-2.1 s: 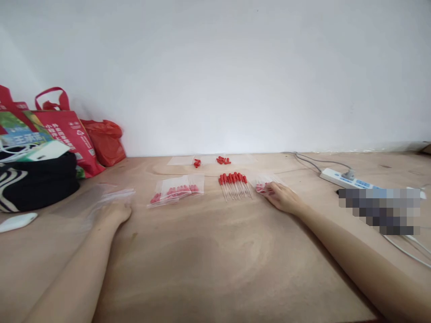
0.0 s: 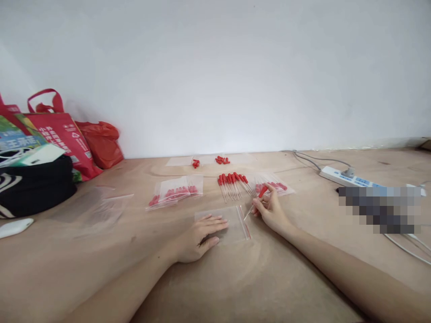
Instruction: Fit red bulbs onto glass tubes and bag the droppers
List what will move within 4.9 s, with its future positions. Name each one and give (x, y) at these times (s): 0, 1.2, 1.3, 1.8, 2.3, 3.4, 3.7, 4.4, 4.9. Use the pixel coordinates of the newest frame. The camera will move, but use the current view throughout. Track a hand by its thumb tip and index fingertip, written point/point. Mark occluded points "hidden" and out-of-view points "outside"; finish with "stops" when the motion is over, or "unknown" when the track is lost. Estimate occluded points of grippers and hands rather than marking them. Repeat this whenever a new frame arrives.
glass dropper with red bulb: (256, 203) (242, 216) (242, 218) (243, 220) (238, 234) (234, 236) stops
glass dropper with red bulb: hidden hidden hidden hidden (247, 186) (246, 184) (243, 183) (257, 204) (269, 199)
left hand: (217, 240)/(232, 227) (219, 240)/(232, 224) (220, 239)/(232, 223) (212, 242)/(221, 223) (215, 247)/(224, 230) (213, 247)/(210, 241) (214, 245)/(211, 242) (215, 245)/(222, 223) (216, 245)/(222, 219)
right hand: (254, 199)/(262, 185) (249, 213)/(253, 210) (249, 215)/(252, 213) (249, 215)/(250, 216) (255, 221)/(252, 234) (244, 183)/(244, 182) (241, 184)/(239, 178) (259, 196)/(262, 190) (276, 189)/(276, 185)

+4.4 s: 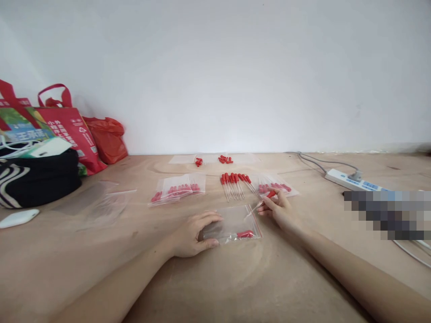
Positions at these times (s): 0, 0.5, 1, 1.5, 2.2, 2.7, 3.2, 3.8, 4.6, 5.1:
glass dropper with red bulb: (261, 204) (272, 200) (250, 213) (242, 221) (234, 227) stops
glass dropper with red bulb: hidden hidden hidden hidden hidden hidden hidden (258, 207) (233, 223) (233, 223)
left hand: (216, 243)/(224, 221) (218, 243)/(224, 217) (218, 243)/(225, 216) (218, 242)/(225, 216) (216, 244)/(227, 227) (217, 244)/(226, 226) (217, 244)/(227, 226) (217, 243)/(226, 219) (216, 244)/(219, 229) (217, 244)/(218, 231)
right hand: (262, 196)/(266, 191) (280, 189)/(280, 185) (259, 207)/(260, 208) (253, 215)/(248, 218) (253, 207)/(255, 208) unknown

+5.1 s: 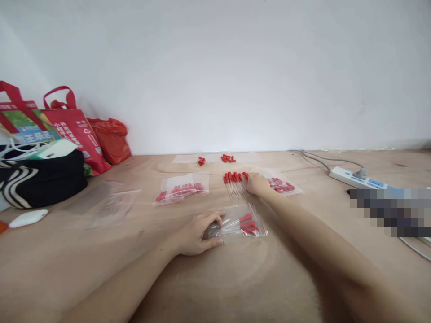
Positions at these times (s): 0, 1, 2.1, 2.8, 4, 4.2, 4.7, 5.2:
glass dropper with red bulb: (247, 182) (272, 196) (242, 220) (235, 216) hidden hidden hidden hidden
glass dropper with red bulb: hidden (258, 184) (258, 184) (258, 184) (268, 182) (269, 182) (267, 197) (256, 204)
left hand: (221, 242)/(222, 230) (221, 242)/(222, 229) (222, 242)/(227, 214) (222, 240)/(228, 214) (221, 242)/(229, 222) (221, 242)/(229, 222) (222, 241)/(229, 222) (222, 241)/(228, 216)
right hand: (248, 184)/(247, 182) (269, 191)/(274, 194) (254, 211)/(259, 209) (250, 216)/(247, 209) unknown

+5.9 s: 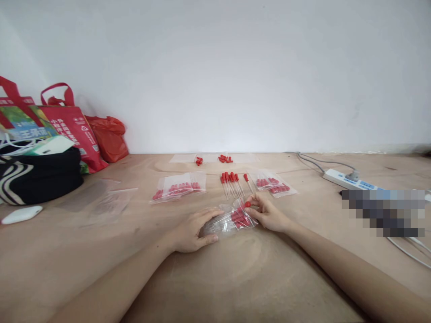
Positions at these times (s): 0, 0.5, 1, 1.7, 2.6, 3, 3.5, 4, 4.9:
clear zip bag with red seal line: (231, 219) (232, 219) (231, 219) (233, 221) (275, 182) (274, 182) (273, 183) (278, 182) (278, 182)
clear zip bag with red seal line: (111, 205) (111, 205) (111, 205) (111, 205) (111, 205) (111, 205) (110, 197) (179, 193) (225, 217)
left hand: (217, 239)/(224, 213) (218, 239)/(224, 213) (217, 238)/(224, 215) (219, 242)/(226, 217) (184, 193)/(180, 182) (151, 184)/(141, 186) (131, 198)/(128, 204) (185, 198)/(190, 192) (227, 234)/(232, 220)

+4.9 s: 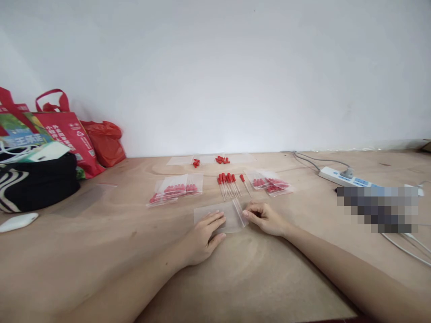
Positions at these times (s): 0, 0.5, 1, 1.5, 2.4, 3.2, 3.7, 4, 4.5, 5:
glass dropper with red bulb: (246, 185) (246, 185) (246, 185) (246, 185) (246, 185) (246, 185) (246, 185) (244, 184) (256, 185) (261, 196)
left hand: (223, 235)/(229, 221) (221, 226)/(226, 206) (224, 226)/(228, 224) (223, 223)/(223, 227) (223, 229)/(228, 216) (221, 229)/(227, 213) (216, 230)/(220, 211) stops
right hand: (244, 213)/(249, 224) (233, 223)/(237, 201) (230, 230)/(233, 206) (234, 222)/(232, 216) (241, 248)/(236, 238) (244, 233)/(231, 231) (246, 208)/(249, 218) (245, 180)/(246, 176) (254, 179)/(257, 169) (264, 188)/(267, 181)

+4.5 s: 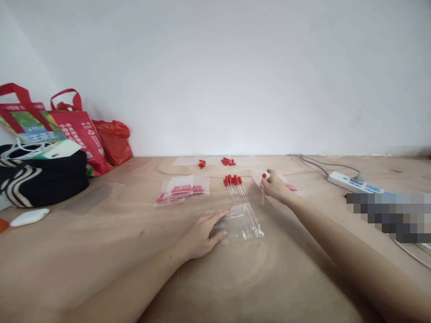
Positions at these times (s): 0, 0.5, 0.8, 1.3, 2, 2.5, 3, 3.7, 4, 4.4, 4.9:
glass dropper with red bulb: (263, 188) (270, 199) (260, 204) (250, 214) (243, 221) (238, 226) stops
glass dropper with red bulb: hidden (243, 187) (243, 187) (243, 187) (243, 187) (243, 187) (249, 182) (261, 206) (248, 214) (239, 219) (236, 221)
left hand: (224, 233)/(228, 213) (225, 233)/(228, 213) (224, 232)/(228, 213) (225, 231)/(228, 213) (224, 232)/(226, 219) (224, 235)/(226, 226) (225, 235)/(228, 225) (224, 235)/(227, 217) (224, 234)/(228, 216) (224, 234)/(228, 216) (224, 235)/(228, 223)
right hand: (262, 182)/(265, 171) (272, 192)/(275, 184) (263, 198)/(268, 193) (263, 205)/(263, 205) (253, 217)/(250, 217) (252, 192)/(253, 194) (245, 182)/(246, 170) (265, 198)/(266, 196) (252, 212)/(253, 214) (249, 209)/(251, 212) (248, 195)/(249, 193)

